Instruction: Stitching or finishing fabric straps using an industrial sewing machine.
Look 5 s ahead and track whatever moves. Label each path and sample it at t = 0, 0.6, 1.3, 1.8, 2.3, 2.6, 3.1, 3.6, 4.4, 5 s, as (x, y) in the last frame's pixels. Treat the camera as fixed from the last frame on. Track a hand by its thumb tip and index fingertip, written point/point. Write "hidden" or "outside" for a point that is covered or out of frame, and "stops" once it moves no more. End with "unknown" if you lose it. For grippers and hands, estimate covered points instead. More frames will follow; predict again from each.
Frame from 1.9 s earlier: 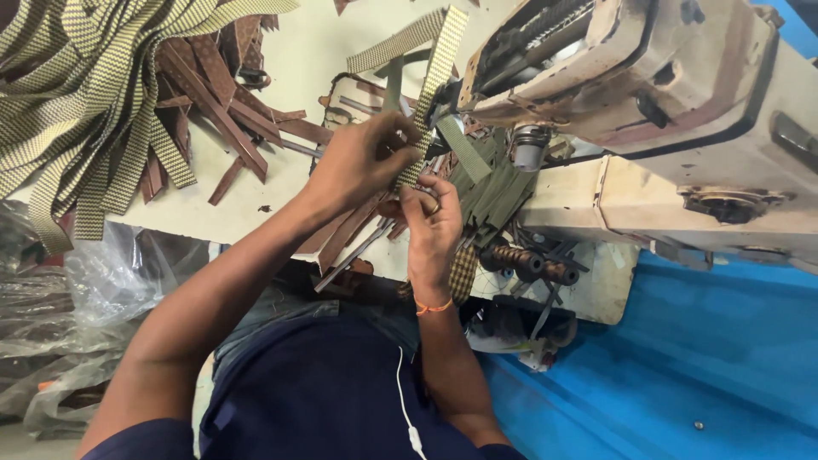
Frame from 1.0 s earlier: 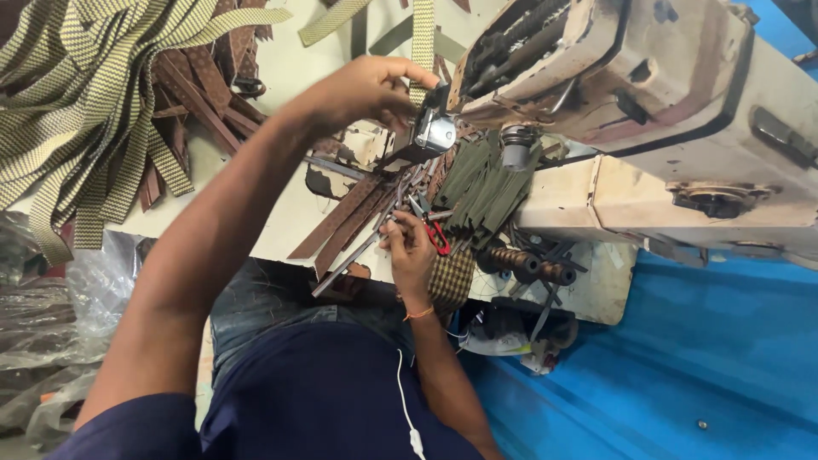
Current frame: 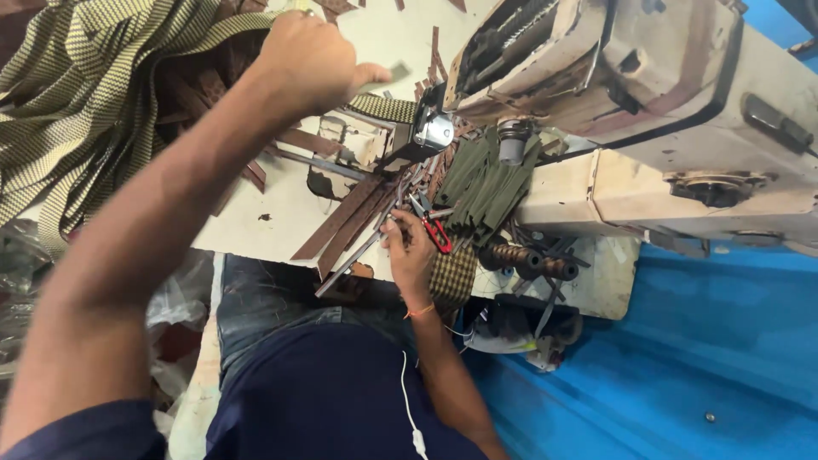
yellow-black woven strap: (368, 105) (382, 173) (402, 167) (413, 112) (406, 79) (408, 86) stops
yellow-black woven strap: hidden hidden hidden hidden hidden hidden (140, 174) (302, 169) (384, 280) (386, 215)
left hand: (384, 81)/(328, 79) (362, 199)/(353, 178) (397, 177)/(394, 151) (396, 172)/(389, 145) (392, 127)/(392, 100) (173, 44)/(154, 26) (310, 111)/(274, 20) (250, 52)/(259, 41) (387, 243)/(390, 235) (394, 173)/(393, 149)
right hand: (391, 225)/(393, 215) (393, 232)/(397, 209) (385, 243)/(385, 229) (399, 208)/(392, 204) (386, 229)/(384, 222) (386, 226)/(385, 221) (373, 217)/(390, 181) (384, 301)/(382, 290) (402, 251)/(401, 246) (394, 224)/(404, 216)

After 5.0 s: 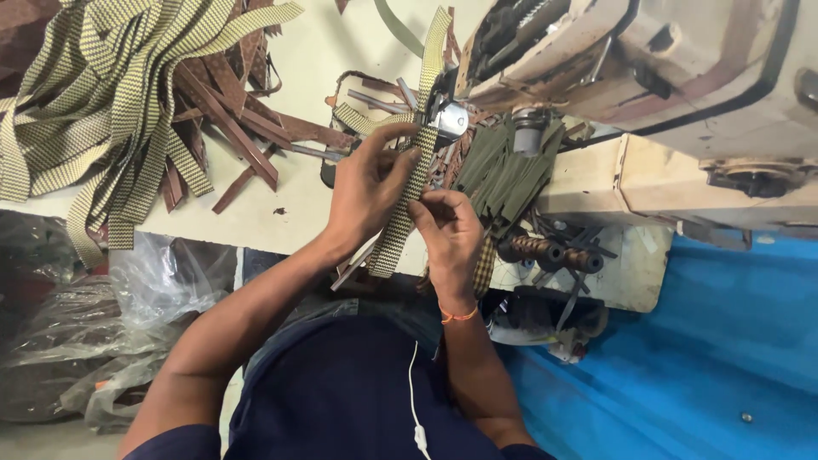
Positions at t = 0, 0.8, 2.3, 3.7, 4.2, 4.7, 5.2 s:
yellow-black woven strap: (406, 198) (414, 159) (419, 158) (413, 160) (413, 158) (414, 158) (423, 136)
dark green fabric tab: hidden hidden hidden (435, 194) (429, 181) (443, 197) (455, 167)
left hand: (414, 155)/(413, 128) (417, 131)/(411, 102) (412, 161)/(423, 126) (412, 179)/(419, 152) (413, 178)/(421, 153) (410, 176)/(421, 153) (420, 145)/(431, 124)
right hand: (415, 208)/(425, 199) (439, 178)/(447, 166) (522, 158)/(522, 145) (447, 201)/(459, 187) (436, 173)/(437, 160) (395, 238)/(409, 238) (404, 220)/(408, 212)

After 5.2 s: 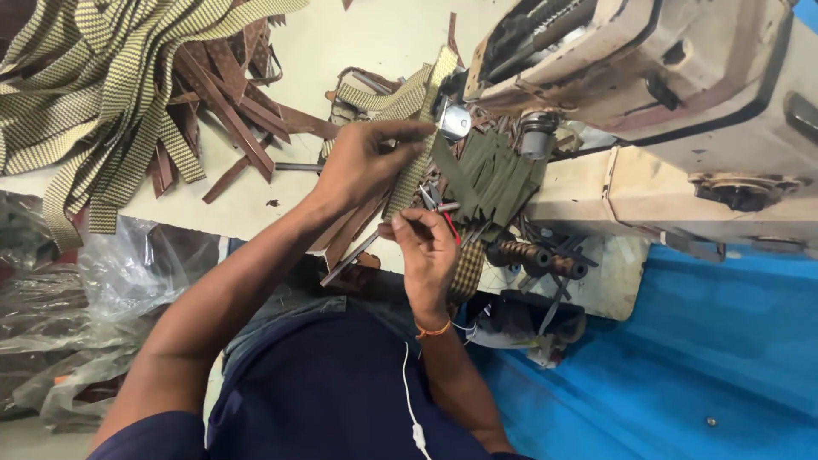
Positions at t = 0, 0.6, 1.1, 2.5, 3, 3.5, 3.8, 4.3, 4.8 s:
yellow-black woven strap: (422, 141) (442, 62) (449, 17) (407, 134) (415, 155) (433, 110) (438, 69) (439, 41) (434, 65)
dark green fabric tab: (452, 172) (474, 124) hidden (371, 97) (384, 120) (408, 54) (410, 27) (406, 22) (402, 37)
left hand: (420, 149)/(430, 130) (414, 149)/(416, 120) (433, 96)/(442, 80) (384, 154)/(377, 143) (412, 170)/(417, 159) (418, 150)/(402, 117) (410, 154)/(400, 113) (429, 94)/(423, 64) outside
right hand: (399, 222)/(402, 215) (423, 171)/(425, 161) (403, 209)/(402, 203) (409, 211)/(409, 195) (392, 225)/(392, 213) (421, 188)/(427, 174) (428, 175)/(434, 157) (409, 210)/(412, 200) (411, 208)/(411, 199)

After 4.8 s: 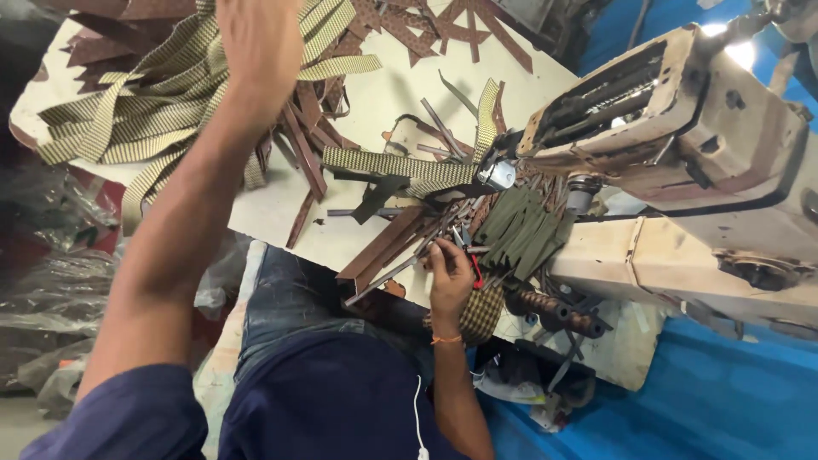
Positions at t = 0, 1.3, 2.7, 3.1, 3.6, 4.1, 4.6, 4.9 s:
yellow-black woven strap: hidden (447, 217) (427, 270) (396, 230) (428, 281) (419, 288) (426, 269) (432, 247)
left hand: outside/(290, 9) (407, 234)/(407, 167) (433, 224)/(439, 224) (396, 129)/(401, 137) (427, 250)/(434, 251) (430, 261)/(430, 252) (439, 243)/(438, 234) (452, 201)/(451, 183)
right hand: (437, 247)/(437, 239) (447, 246)/(438, 246) (423, 294)/(423, 282) (415, 354)/(404, 338) (429, 288)/(430, 281) (423, 289)/(418, 281) (426, 278)/(437, 274) (437, 247)/(447, 238)

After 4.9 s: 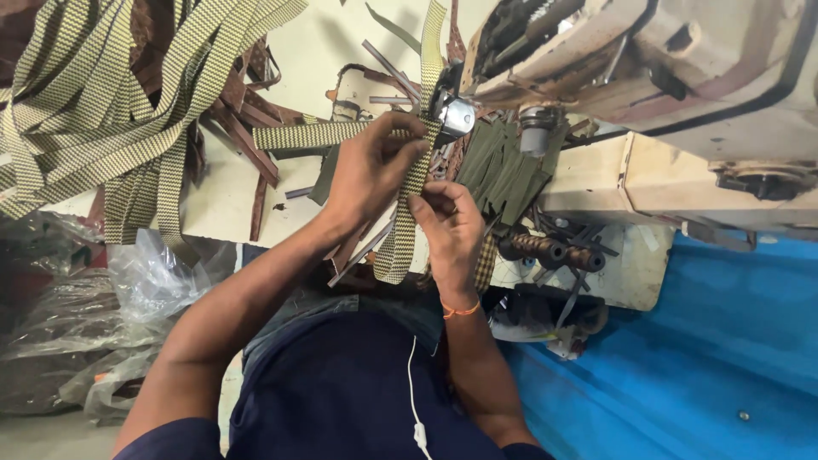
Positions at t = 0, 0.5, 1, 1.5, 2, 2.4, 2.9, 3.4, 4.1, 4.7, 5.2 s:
yellow-black woven strap: (409, 204) (409, 185) (418, 176) (413, 179) (414, 178) (417, 164) (421, 162) (419, 158) (418, 155) (419, 155) (427, 130)
dark green fabric tab: hidden hidden hidden hidden hidden hidden hidden (461, 239) (434, 182) (449, 199) (462, 167)
left hand: (419, 148)/(414, 129) (423, 128)/(409, 112) (384, 62)/(364, 68) (415, 173)/(412, 165) (427, 173)/(431, 148) (427, 161)/(432, 138) (419, 172)/(428, 141) (419, 171)/(430, 138) (417, 174)/(426, 145) (417, 172)/(425, 150) (425, 136)/(427, 121)
right hand: (415, 203)/(426, 190) (414, 198)/(425, 178) (416, 222)/(427, 198) (399, 258)/(397, 237) (397, 259)/(406, 238) (513, 189)/(526, 182) (527, 181)/(539, 177) (437, 225)/(439, 224) (442, 172)/(430, 176) (403, 240)/(412, 232) (413, 216)/(413, 207)

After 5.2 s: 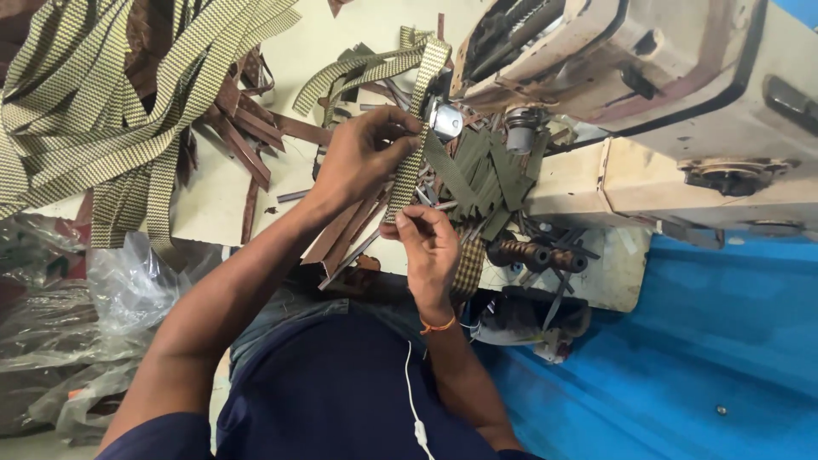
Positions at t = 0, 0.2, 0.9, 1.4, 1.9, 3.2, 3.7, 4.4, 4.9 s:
yellow-black woven strap: (415, 138) (420, 118) (433, 42) (437, 23) (361, 60) (399, 134) (402, 168) (408, 147) (421, 106)
dark green fabric tab: (449, 172) (454, 153) hidden hidden hidden (379, 93) (365, 143) (381, 92) (395, 45)
left hand: (413, 143)/(415, 129) (417, 128)/(407, 118) (406, 129)/(411, 112) (422, 88)/(439, 66) (424, 130)/(423, 95) (384, 145)/(366, 133) (392, 181)/(389, 180) (405, 148)/(398, 134) (402, 149)/(403, 123)
right hand: (403, 220)/(403, 212) (406, 205)/(406, 196) (392, 219)/(391, 211) (387, 222)/(386, 216) (388, 220)/(387, 213) (419, 198)/(421, 179) (415, 159)/(429, 130) (380, 214)/(373, 213) (396, 207)/(384, 203)

